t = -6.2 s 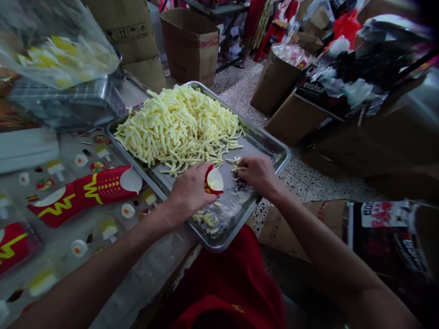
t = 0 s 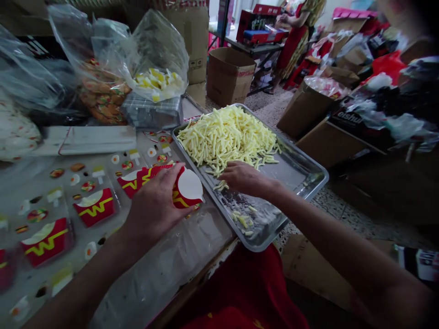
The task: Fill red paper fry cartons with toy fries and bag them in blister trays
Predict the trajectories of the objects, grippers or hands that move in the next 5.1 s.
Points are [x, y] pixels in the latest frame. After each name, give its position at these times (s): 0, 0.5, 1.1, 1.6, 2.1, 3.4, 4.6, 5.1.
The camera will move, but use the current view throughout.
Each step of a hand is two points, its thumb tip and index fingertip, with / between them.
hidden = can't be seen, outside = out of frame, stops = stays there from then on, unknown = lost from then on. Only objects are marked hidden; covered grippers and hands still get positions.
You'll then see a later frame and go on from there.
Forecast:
red paper fry carton: [187, 188] [213, 181] [240, 153] [217, 165] [227, 170] [263, 151] [218, 173] [234, 172]
left hand: [195, 199]/[185, 163] [220, 190]/[210, 168] [247, 168]/[243, 148] [231, 178]/[217, 153] [238, 183]/[228, 156] [277, 159]/[267, 141] [228, 186]/[220, 160] [240, 183]/[234, 162]
right hand: [230, 181]/[222, 186] [226, 171]/[228, 173] [246, 164]/[243, 168] [265, 181]/[268, 185] [273, 194]/[270, 188] [270, 153]/[266, 153] [251, 188]/[242, 190] [241, 169]/[245, 171]

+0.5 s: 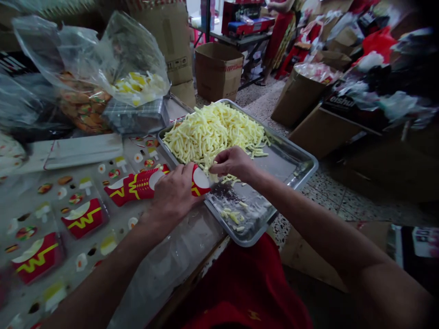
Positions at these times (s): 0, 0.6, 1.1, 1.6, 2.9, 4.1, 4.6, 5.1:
red paper fry carton: [198, 181] [222, 150] [201, 164] [211, 169] [245, 146] [202, 173] [219, 170] [225, 161]
left hand: [205, 190]/[194, 169] [231, 165]/[224, 145] [216, 176]/[200, 152] [223, 181]/[210, 154] [259, 152]/[248, 135] [213, 184]/[202, 159] [225, 181]/[217, 160] [229, 166]/[222, 149]
right hand: [210, 170]/[212, 172] [228, 160]/[226, 165] [252, 176]/[256, 179] [261, 188]/[258, 182] [251, 147]/[247, 147] [238, 184]/[231, 187] [223, 166]/[228, 168] [226, 154]/[228, 160]

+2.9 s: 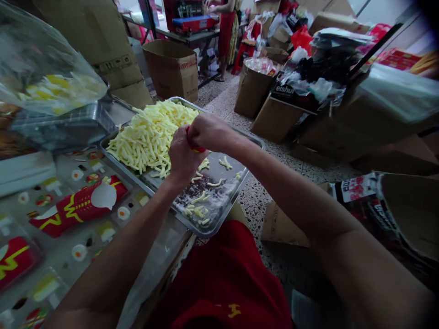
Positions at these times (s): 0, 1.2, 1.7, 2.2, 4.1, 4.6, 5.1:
red paper fry carton: [195, 142] [156, 177] [173, 171] [178, 160] hidden hidden hidden
red paper fry carton: hidden hidden hidden hidden hidden [87, 209] [91, 195]
left hand: [208, 146]/[194, 131] [167, 186]/[152, 162] [180, 180]/[168, 160] [184, 164]/[171, 148] unknown
right hand: [197, 142]/[195, 142] [198, 180]/[192, 184] [173, 165]/[178, 166] [176, 152]/[180, 158] unknown

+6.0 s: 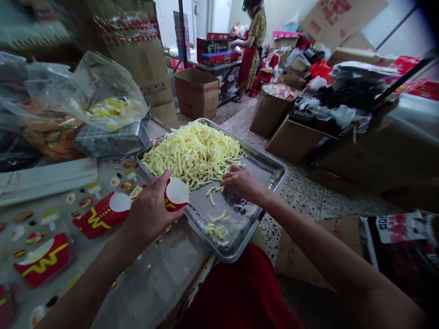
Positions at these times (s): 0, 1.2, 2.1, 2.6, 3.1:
red paper fry carton: [176, 195] hidden [181, 182] [206, 199] [216, 186]
right hand: [224, 186]/[226, 189] [216, 155]/[208, 149] [223, 189]/[222, 190] [219, 193]/[217, 196] [222, 187]/[220, 188]

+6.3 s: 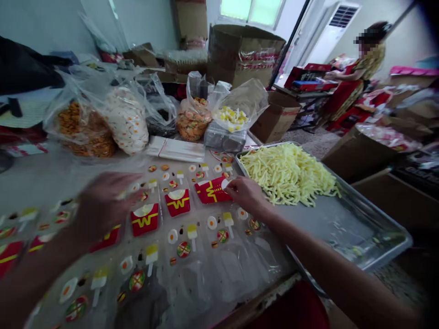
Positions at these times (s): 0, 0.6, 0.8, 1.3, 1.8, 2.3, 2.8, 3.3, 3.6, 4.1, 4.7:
red paper fry carton: [222, 189] [226, 177] [240, 180] [281, 186] [290, 193] [306, 196] [313, 214] [335, 239] [317, 213] [307, 207] [357, 256]
stack of red paper fry cartons: [210, 191] [240, 179] [215, 181] stops
right hand: [228, 187]/[229, 189] [253, 181]/[251, 184] [263, 188]/[260, 192] [337, 211]/[330, 203] [356, 210]/[346, 197] [346, 218]/[344, 216] [339, 226]/[338, 226] [347, 240]/[345, 249] [335, 208]/[331, 204] [330, 211]/[325, 207] [357, 245]/[362, 251]

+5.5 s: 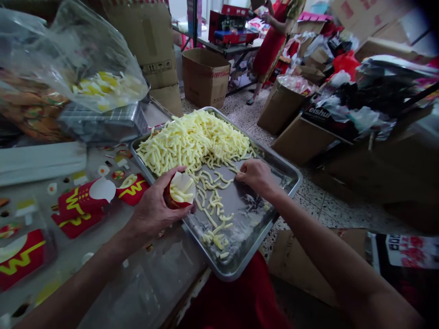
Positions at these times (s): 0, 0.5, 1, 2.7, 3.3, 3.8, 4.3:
red paper fry carton: [180, 191] [198, 197] [171, 234] hidden hidden hidden hidden
stack of red paper fry cartons: [84, 202] [84, 202] [84, 202] [84, 202] [96, 200] [103, 199] [108, 191]
left hand: [194, 205]/[186, 170] [204, 209]/[200, 173] [186, 239]/[165, 199] unknown
right hand: [240, 175]/[242, 175] [234, 188]/[235, 188] [164, 235]/[163, 243] [80, 273]/[95, 266] unknown

